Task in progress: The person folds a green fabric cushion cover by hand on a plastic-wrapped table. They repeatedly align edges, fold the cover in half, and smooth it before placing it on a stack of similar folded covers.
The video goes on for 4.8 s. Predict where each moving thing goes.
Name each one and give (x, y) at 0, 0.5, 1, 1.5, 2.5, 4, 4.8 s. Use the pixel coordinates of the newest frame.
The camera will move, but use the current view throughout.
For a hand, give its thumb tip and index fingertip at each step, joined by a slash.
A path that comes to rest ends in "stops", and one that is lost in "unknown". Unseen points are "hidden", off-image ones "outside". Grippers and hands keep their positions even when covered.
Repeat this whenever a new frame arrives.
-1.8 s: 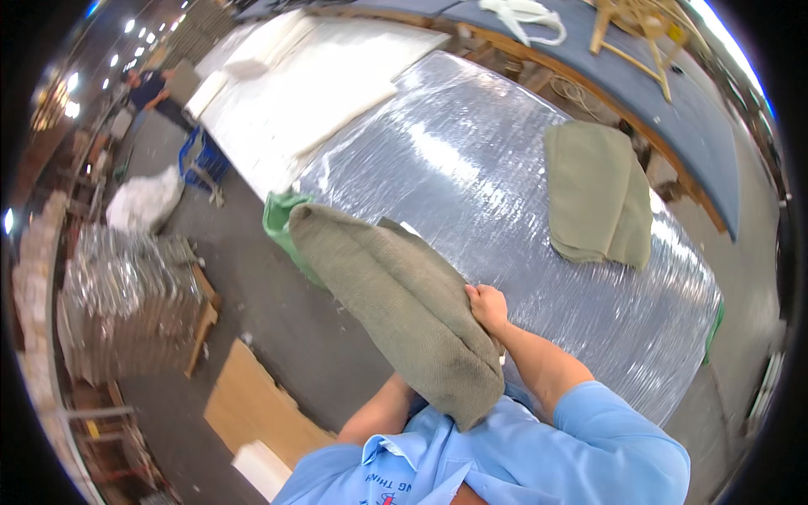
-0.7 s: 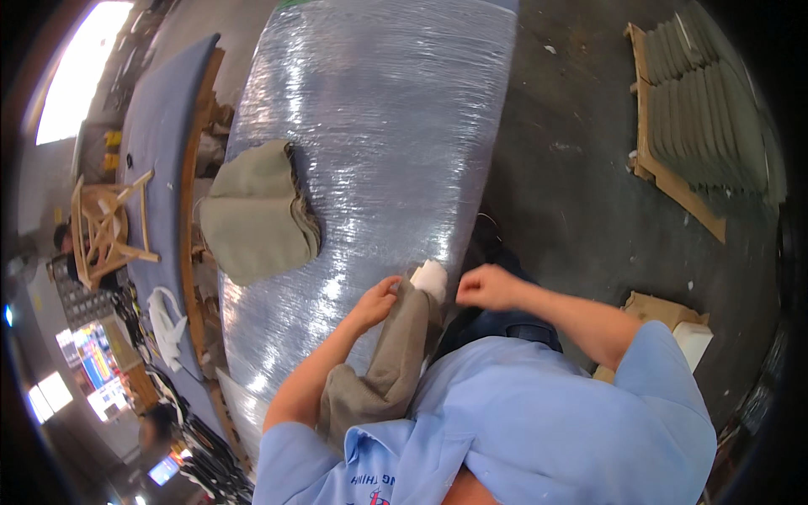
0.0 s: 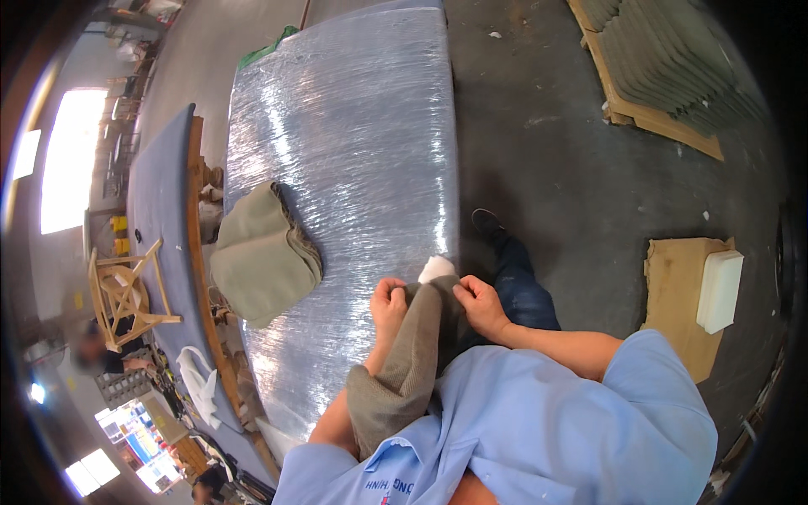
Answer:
olive green cushion with white padding: (401, 366) (412, 369) (423, 362) (444, 369) (414, 361) (474, 355) (449, 372)
left hand: (399, 289)/(404, 284) (419, 285)/(424, 285) (435, 268)/(437, 267) (457, 244)/(453, 247) (433, 255)/(443, 271) (449, 247)/(442, 248) (389, 443)/(384, 426)
right hand: (455, 288)/(457, 294) (475, 273)/(464, 280) (477, 260)/(461, 273) (479, 262)/(477, 280) (467, 254)/(460, 270) (477, 244)/(482, 256) (418, 271)/(430, 259)

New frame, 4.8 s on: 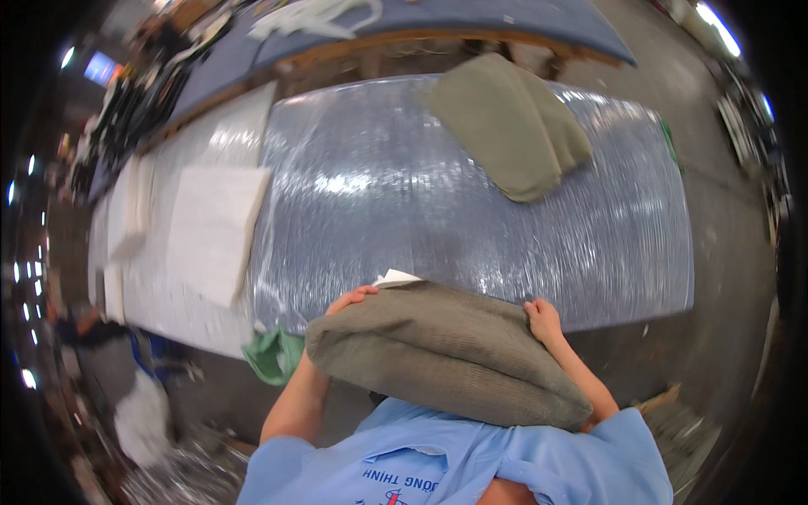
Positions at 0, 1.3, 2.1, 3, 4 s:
olive green cushion with white padding: (448, 351) (478, 238) (500, 235) (495, 250) (507, 280)
left hand: (355, 301)/(373, 288) (498, 314)/(496, 309) (452, 311)/(465, 305) (403, 311)/(420, 305) (431, 350)/(438, 333)
right hand: (523, 302)/(530, 310) (521, 243)/(532, 240) (524, 233)/(537, 231) (507, 227)/(522, 225) (437, 301)/(445, 296)

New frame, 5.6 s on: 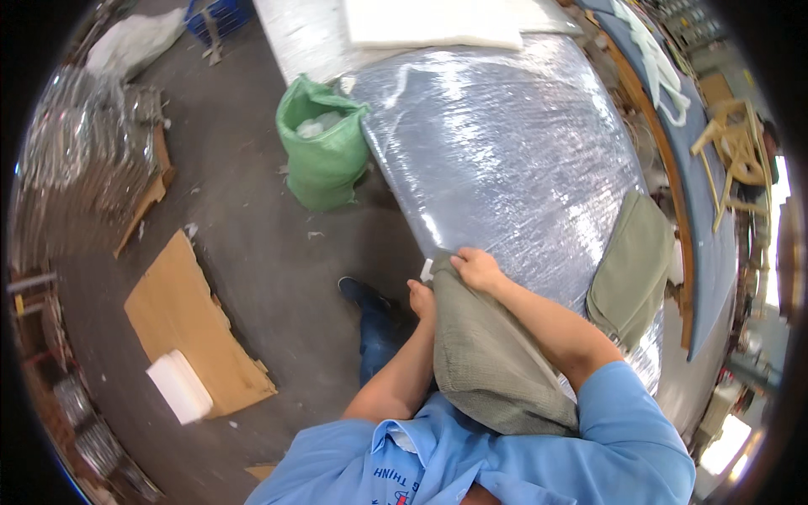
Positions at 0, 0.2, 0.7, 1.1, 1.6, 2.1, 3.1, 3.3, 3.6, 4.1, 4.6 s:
olive green cushion with white padding: (492, 356) (463, 372) (465, 369) (461, 367) (505, 349) (516, 355) (436, 356) (436, 356) (478, 386) (494, 381) (500, 465)
left hand: (406, 277)/(426, 280) (405, 273)/(422, 277) (407, 281)/(428, 285) (412, 285)/(433, 288) (400, 274)/(416, 277) (407, 257)/(419, 267) (427, 269)/(447, 275) (416, 275)/(437, 281) (433, 296)/(445, 289) (461, 297)/(459, 296) (514, 405)/(511, 394)
right hand: (450, 258)/(458, 265) (440, 255)/(452, 264) (462, 277)/(469, 280) (479, 278)/(486, 285) (454, 264)/(468, 268) (433, 251)/(450, 256) (480, 276)/(485, 281) (478, 281)/(484, 283) (552, 359)/(550, 353) (555, 424)/(551, 409) outside/(519, 495)

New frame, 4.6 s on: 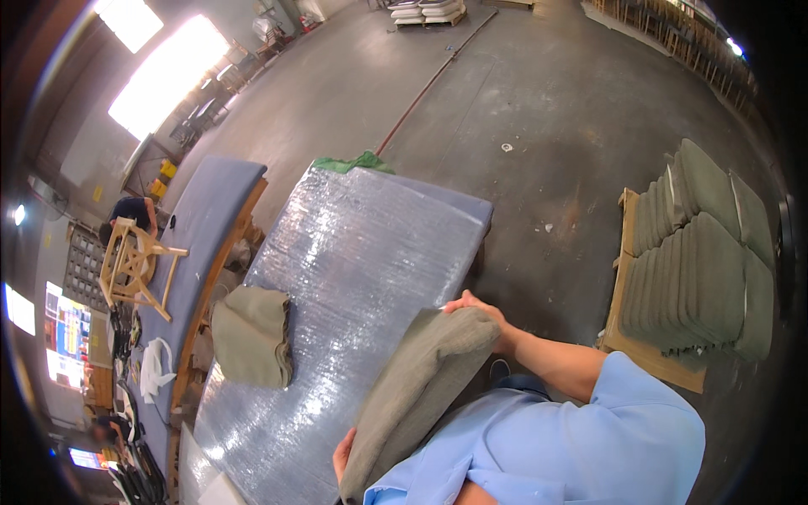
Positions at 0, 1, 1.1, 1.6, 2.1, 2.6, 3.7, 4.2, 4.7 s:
olive green cushion with white padding: (414, 391) (427, 214) (422, 236) (453, 248) (443, 238) (453, 253) (451, 253) (468, 271) (485, 269)
left hand: (350, 440)/(356, 429) (413, 261)/(417, 267) (414, 261)/(418, 268) (444, 227)/(434, 223) (439, 200)/(441, 208) (448, 189)/(448, 198) (443, 197)/(439, 202) (457, 214)/(451, 231) (448, 217)/(446, 228)
right hand: (465, 291)/(445, 310) (461, 138)/(454, 160) (451, 138)/(443, 163) (472, 203)/(477, 213) (466, 191)/(467, 196) (465, 197)/(468, 214) (469, 194)/(470, 215) (482, 213)/(476, 223) (472, 210)/(479, 225)

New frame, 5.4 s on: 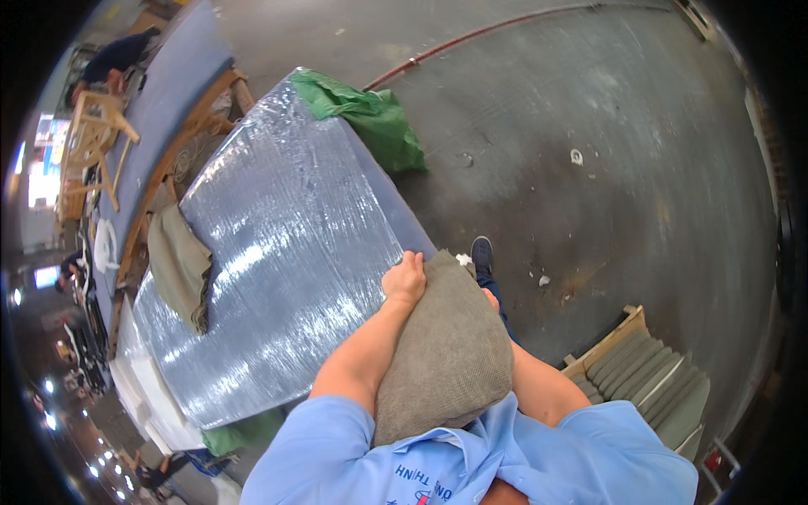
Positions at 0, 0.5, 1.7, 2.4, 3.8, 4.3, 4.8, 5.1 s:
olive green cushion with white padding: (444, 353) (442, 355) (467, 358) (461, 362) (394, 340) (390, 308) (407, 291) (402, 287)
left hand: (421, 253)/(412, 263) (396, 298)/(391, 299) (379, 310)/(379, 312) (373, 342)/(378, 349) (394, 437)/(370, 428) (414, 359)/(407, 365) (420, 348)/(421, 346) (417, 348)/(417, 342)
right hand: (470, 281)/(466, 294) (454, 231)/(460, 221) (385, 280)/(399, 273) (386, 308)/(399, 290) (369, 310)/(378, 295) (380, 326)/(389, 304) (387, 327)/(394, 310) (391, 354)/(390, 342)

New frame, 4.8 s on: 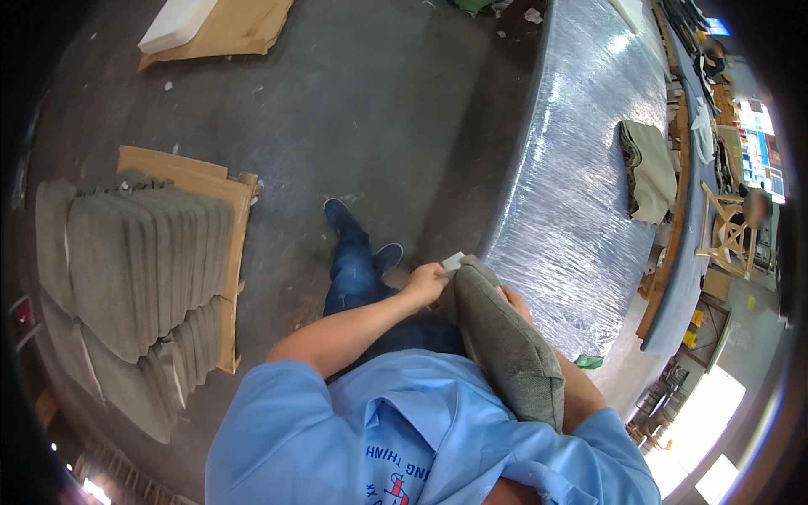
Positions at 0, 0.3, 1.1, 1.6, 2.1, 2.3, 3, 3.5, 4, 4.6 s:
olive green cushion with white padding: (508, 347) (511, 345) (505, 350) (495, 349) (503, 345) (506, 348) (478, 367) (465, 380) (443, 381) (438, 371)
left hand: (448, 281)/(446, 279) (444, 268)/(445, 270) (440, 297)/(441, 290) (424, 267)/(433, 275) (428, 266)/(432, 275) (433, 266)/(436, 275) (445, 254)/(454, 262) (465, 292)/(465, 274) (473, 280)/(466, 277) (469, 271)/(463, 266)
right hand: (494, 289)/(490, 295) (464, 248)/(467, 252) (439, 270)/(457, 269) (440, 254)/(453, 260) (444, 258)/(447, 259) (444, 263)/(446, 263) (432, 250)/(438, 256) (483, 297)/(486, 296) (485, 292)/(487, 301) (485, 306)/(491, 309)

